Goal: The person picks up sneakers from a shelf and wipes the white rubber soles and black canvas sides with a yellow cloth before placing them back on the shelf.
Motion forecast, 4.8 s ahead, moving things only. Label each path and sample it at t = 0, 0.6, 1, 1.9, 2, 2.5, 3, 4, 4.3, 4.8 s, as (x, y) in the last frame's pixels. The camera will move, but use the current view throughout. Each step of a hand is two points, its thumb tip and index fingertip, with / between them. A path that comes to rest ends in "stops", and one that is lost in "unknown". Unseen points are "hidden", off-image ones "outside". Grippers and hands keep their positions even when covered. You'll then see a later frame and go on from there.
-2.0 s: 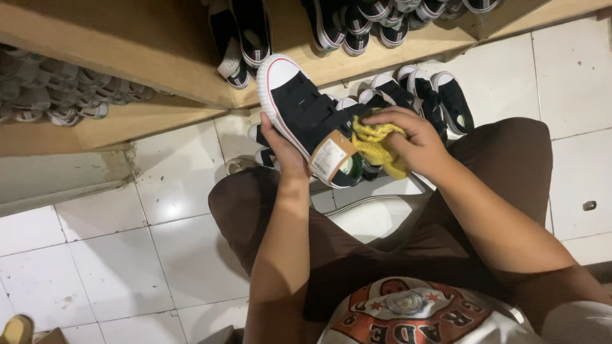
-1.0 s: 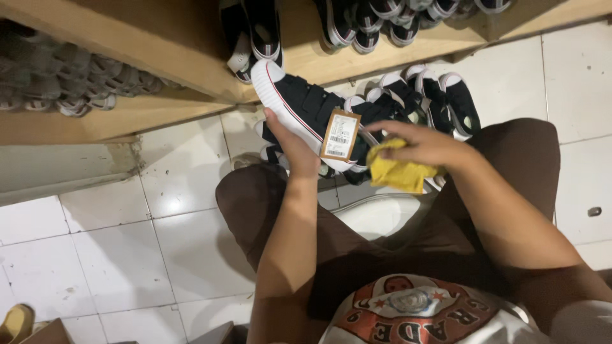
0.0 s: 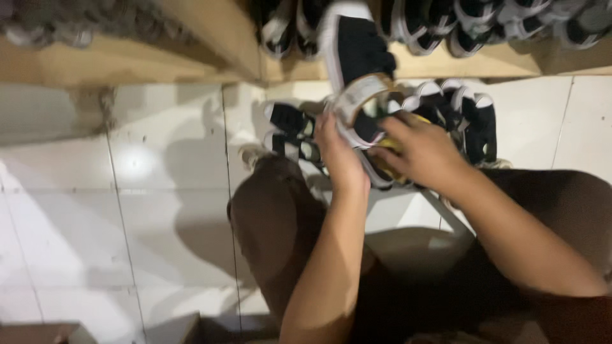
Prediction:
yellow cloth: (392, 148) (347, 52) (334, 38) (453, 162) (470, 172) (456, 196) (442, 190) (503, 227) (472, 169) (528, 161)
black sneaker with white sole: (359, 76) outside outside outside stops
black sneaker with white sole: hidden (410, 144) (410, 144) (410, 144) (410, 144) (410, 144) (414, 143) (390, 145) (422, 180) (419, 183)
left hand: (331, 117)/(328, 108) (362, 126)/(380, 132) (356, 143)/(388, 129) (340, 131)/(341, 136) (337, 130)/(337, 133) (355, 113)/(363, 112) (359, 115)/(357, 113) (350, 115)/(401, 101) (401, 132)/(427, 130) (416, 153)/(419, 149)
right hand: (375, 158)/(380, 133) (302, 85)/(304, 62) (278, 41)/(273, 33) (433, 132)/(440, 141) (454, 150)/(460, 154) (435, 190)/(425, 157) (416, 186)/(414, 160) (505, 198)/(488, 193) (445, 197)/(454, 172) (526, 168)/(528, 153)

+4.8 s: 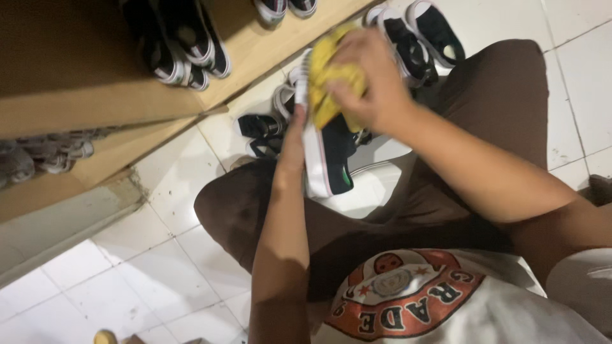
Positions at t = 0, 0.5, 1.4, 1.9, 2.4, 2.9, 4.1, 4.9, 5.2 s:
yellow cloth: (335, 78) (361, 40) (332, 64) (337, 55) (332, 147) (290, 136) (288, 117) (343, 105) (304, 111)
black sneaker with white sole: (327, 129) (314, 121) (305, 120) (292, 120) (258, 117) (249, 110) (240, 105) (222, 125) (242, 118)
left hand: (302, 107)/(318, 99) (280, 111)/(316, 96) (267, 115)/(304, 93) (244, 105)/(302, 87) (217, 116)/(246, 81) (203, 114)/(246, 78) (213, 121)/(217, 119) (147, 139)/(196, 125) (176, 126)/(217, 110)
right hand: (332, 87)/(336, 70) (361, 45)/(369, 29) (343, 86)/(320, 76) (349, 68)/(326, 51) (335, 144)/(304, 143) (317, 160)/(282, 151) (316, 151)/(286, 149) (361, 135)/(321, 113) (330, 152)/(296, 151)

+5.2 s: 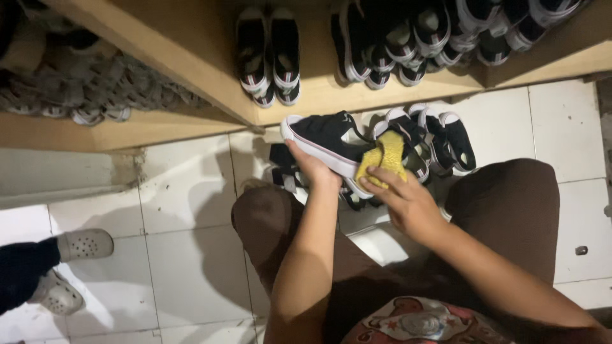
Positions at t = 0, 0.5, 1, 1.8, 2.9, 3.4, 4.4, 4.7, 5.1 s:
yellow cloth: (382, 160) (397, 168) (386, 161) (429, 148) (444, 118) (408, 172) (408, 184) (396, 208) (399, 206)
black sneaker with white sole: (330, 145) (331, 144) (333, 147) (372, 155) (388, 178) (372, 162) (345, 139) stops
left hand: (287, 128)/(305, 131) (286, 136)/(315, 133) (289, 119)/(311, 125) (342, 122)/(363, 125) (387, 148)/(391, 157) (359, 134)/(371, 137) (307, 125)/(335, 116) (305, 125)/(334, 116) (301, 118)/(328, 110)
right hand: (388, 200)/(364, 189) (408, 198)/(383, 172) (394, 167)/(383, 146) (434, 147)/(457, 124) (448, 146)/(436, 121) (410, 166)/(395, 149) (418, 175)/(401, 169) (383, 208)/(379, 171) (380, 205)/(373, 179)

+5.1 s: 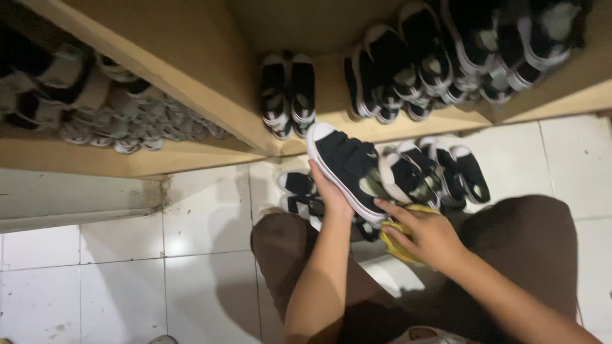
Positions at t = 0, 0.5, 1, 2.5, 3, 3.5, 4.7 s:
yellow cloth: (404, 236) (387, 221) (324, 147) (297, 119) (289, 126) (429, 183) (467, 209)
black sneaker with white sole: (351, 172) (339, 166) (307, 79) (267, 85) (266, 79) (282, 92) (282, 92)
left hand: (312, 154)/(337, 146) (301, 163)/(329, 144) (310, 165)/(336, 155) (318, 169)/(336, 155) (311, 169)/(326, 162) (326, 165)/(331, 168) (348, 158)/(340, 161)
right hand: (386, 235)/(379, 209) (375, 227)/(381, 183) (312, 142)/(319, 122) (287, 131)/(262, 98) (282, 121)/(261, 90) (418, 165)/(416, 166) (425, 212)/(429, 215)

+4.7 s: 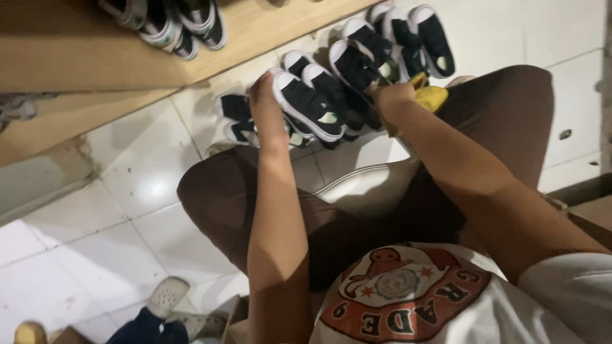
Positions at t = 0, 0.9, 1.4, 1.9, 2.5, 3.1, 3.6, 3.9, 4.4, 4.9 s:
yellow cloth: (427, 97) (406, 99) (422, 111) (430, 105) (440, 93) (412, 103) (358, 171) (360, 169) (383, 119) (427, 40)
black sneaker with white sole: (371, 50) (371, 50) (371, 50) (371, 50) (381, 57) (386, 37) (299, 85) (294, 81) (308, 83) (343, 96)
left hand: (268, 70)/(263, 72) (252, 80)/(248, 81) (260, 79)/(257, 80) (261, 84)/(258, 86) (278, 76)/(276, 77) (290, 73)/(286, 72) (248, 95)/(299, 68) (244, 94)/(288, 63) (263, 83)/(311, 64) (304, 91)/(342, 78)
right hand: (380, 111)/(386, 112) (355, 110)/(357, 109) (384, 129)/(382, 120) (384, 101)/(385, 91) (398, 91)/(399, 89) (406, 100)/(416, 88) (354, 176)/(347, 161) (372, 170)/(356, 165) (398, 135)/(408, 103) (442, 18)/outside

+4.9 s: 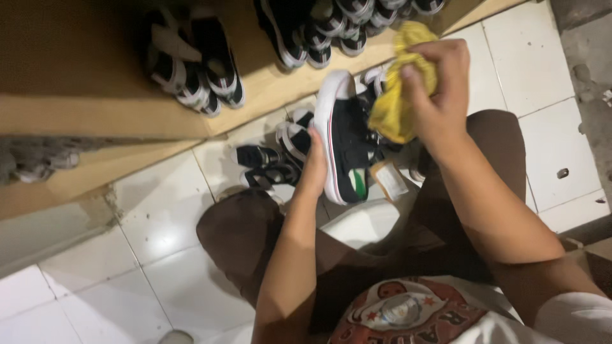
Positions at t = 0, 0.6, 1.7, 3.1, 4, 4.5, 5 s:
yellow cloth: (402, 88) (432, 75) (357, 142) (354, 102) (347, 127) (325, 145) (337, 178)
black sneaker with white sole: (342, 137) (346, 139) (297, 133) (329, 144) (280, 132) (279, 137) (256, 143)
left hand: (310, 133)/(341, 124) (325, 137)/(332, 130) (269, 121)/(283, 121) (300, 134)/(319, 131) (237, 134)/(267, 116) (248, 135)/(271, 136) (226, 135)/(248, 133)
right hand: (409, 72)/(412, 59) (455, 54)/(458, 51) (360, 129)/(346, 123) (372, 105)/(353, 111) (366, 134)/(357, 110) (349, 170)/(319, 140) (355, 184)/(331, 170)

